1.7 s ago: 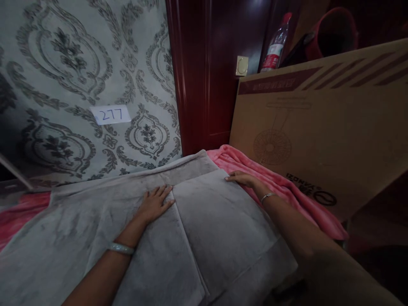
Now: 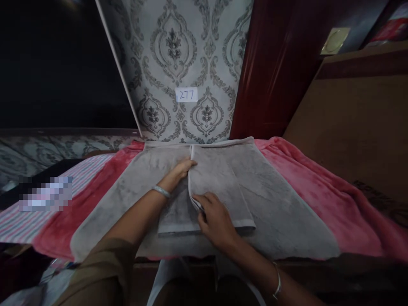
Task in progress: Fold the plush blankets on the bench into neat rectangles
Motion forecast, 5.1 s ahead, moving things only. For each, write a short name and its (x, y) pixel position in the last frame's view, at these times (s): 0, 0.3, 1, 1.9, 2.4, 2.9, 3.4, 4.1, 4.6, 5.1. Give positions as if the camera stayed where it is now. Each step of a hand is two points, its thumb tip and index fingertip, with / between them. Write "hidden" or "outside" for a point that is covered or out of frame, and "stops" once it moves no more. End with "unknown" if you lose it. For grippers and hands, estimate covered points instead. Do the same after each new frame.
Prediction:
small gray plush towel: (214, 194) (204, 192) (202, 191) stops
left hand: (197, 165)/(200, 158) (184, 168)/(187, 163) (175, 167)/(178, 153) (177, 169)/(174, 159) (181, 161)/(175, 154) (178, 159)/(176, 159) (216, 169)/(219, 160) (218, 170)/(218, 159) (201, 173)/(202, 162) (189, 223)/(196, 202)
right hand: (200, 214)/(188, 198) (181, 222)/(171, 212) (173, 220)/(166, 218) (185, 219)/(179, 202) (170, 230)/(162, 211) (171, 229)/(162, 212) (199, 208)/(193, 188) (202, 225)/(190, 206) (211, 189)/(201, 181) (174, 177)/(170, 169)

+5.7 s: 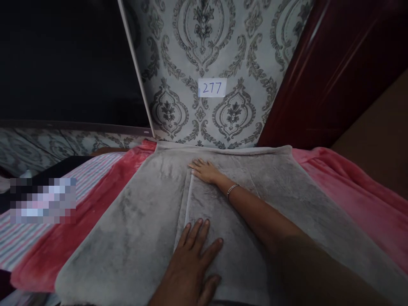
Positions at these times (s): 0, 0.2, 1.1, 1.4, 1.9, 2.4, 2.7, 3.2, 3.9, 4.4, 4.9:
small gray plush towel: (224, 219) (224, 219) (224, 219) (224, 219) (224, 219) (224, 219) (224, 219) (224, 219) (224, 219) (224, 219) (233, 226)
left hand: (211, 277)/(224, 242) (212, 276)/(223, 243) (214, 178)/(217, 170) (216, 177)/(219, 172) (215, 180)/(219, 174) (253, 188)/(255, 179) (252, 188)/(255, 180) (244, 193)/(247, 182) (215, 210)/(218, 195) (173, 244)/(191, 230) (170, 272)/(192, 258)
right hand: (191, 172)/(188, 165) (191, 171)/(189, 163) (201, 303)/(179, 279) (218, 201)/(211, 185) outside/(214, 301) (241, 237)/(232, 207) outside/(244, 262) (274, 299)/(249, 254) outside/(215, 297) (313, 283)/(294, 251) (296, 275)/(276, 246)

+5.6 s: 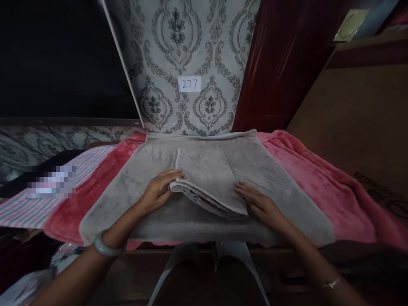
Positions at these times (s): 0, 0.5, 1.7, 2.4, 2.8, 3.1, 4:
small gray plush towel: (207, 182) (209, 180) (208, 192) (207, 188) stops
left hand: (176, 187)/(185, 179) (194, 185)/(196, 172) (177, 162)/(171, 167) (180, 162)/(176, 151) (187, 175)/(184, 165) (187, 174)/(184, 165) (190, 199)/(189, 185)
right hand: (247, 204)/(231, 190) (215, 188)/(203, 178) (239, 165)/(232, 170) (226, 163)/(224, 151) (197, 172)/(198, 163) (218, 168)/(220, 160) (206, 198)/(205, 182)

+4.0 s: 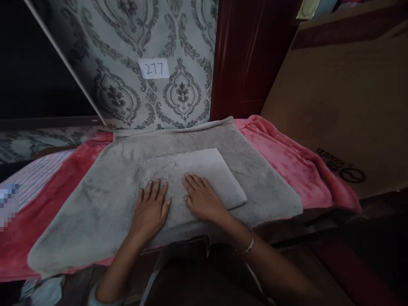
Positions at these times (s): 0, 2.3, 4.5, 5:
small gray plush towel: (188, 185) (184, 187) (178, 201) (182, 201)
left hand: (168, 201)/(167, 186) (149, 182)/(147, 181) (130, 211)/(133, 204) unknown
right hand: (184, 198)/(183, 181) (221, 168)/(217, 154) (212, 164)/(215, 157) (187, 169)/(188, 164)

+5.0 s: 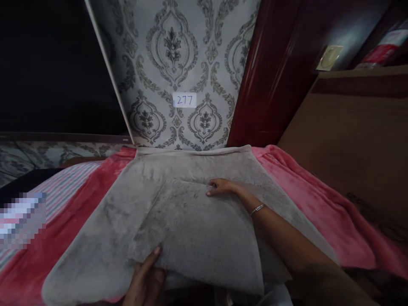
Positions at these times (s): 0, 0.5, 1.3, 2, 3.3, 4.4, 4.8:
small gray plush towel: (201, 231) (197, 221) (207, 216) hidden hidden hidden hidden
right hand: (208, 196)/(208, 189) (219, 187)/(218, 185) (248, 207)/(243, 194) unknown

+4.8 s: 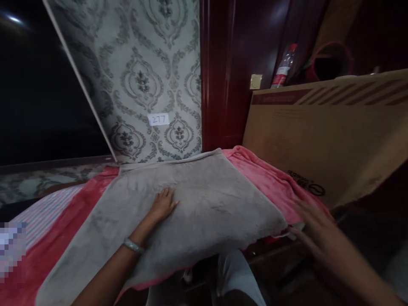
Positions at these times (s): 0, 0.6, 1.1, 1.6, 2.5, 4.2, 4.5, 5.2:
left hand: (176, 202)/(174, 189) (155, 215)/(151, 204) (124, 223)/(117, 215) (161, 199)/(159, 189) (115, 206)/(108, 203) (149, 180)/(147, 174) unknown
right hand: (273, 225)/(270, 204) (199, 214)/(196, 201) (200, 215)/(197, 202) (211, 182)/(212, 176) (212, 187)/(213, 180) (211, 186)/(212, 179) (211, 185)/(212, 178) (223, 175)/(223, 170)

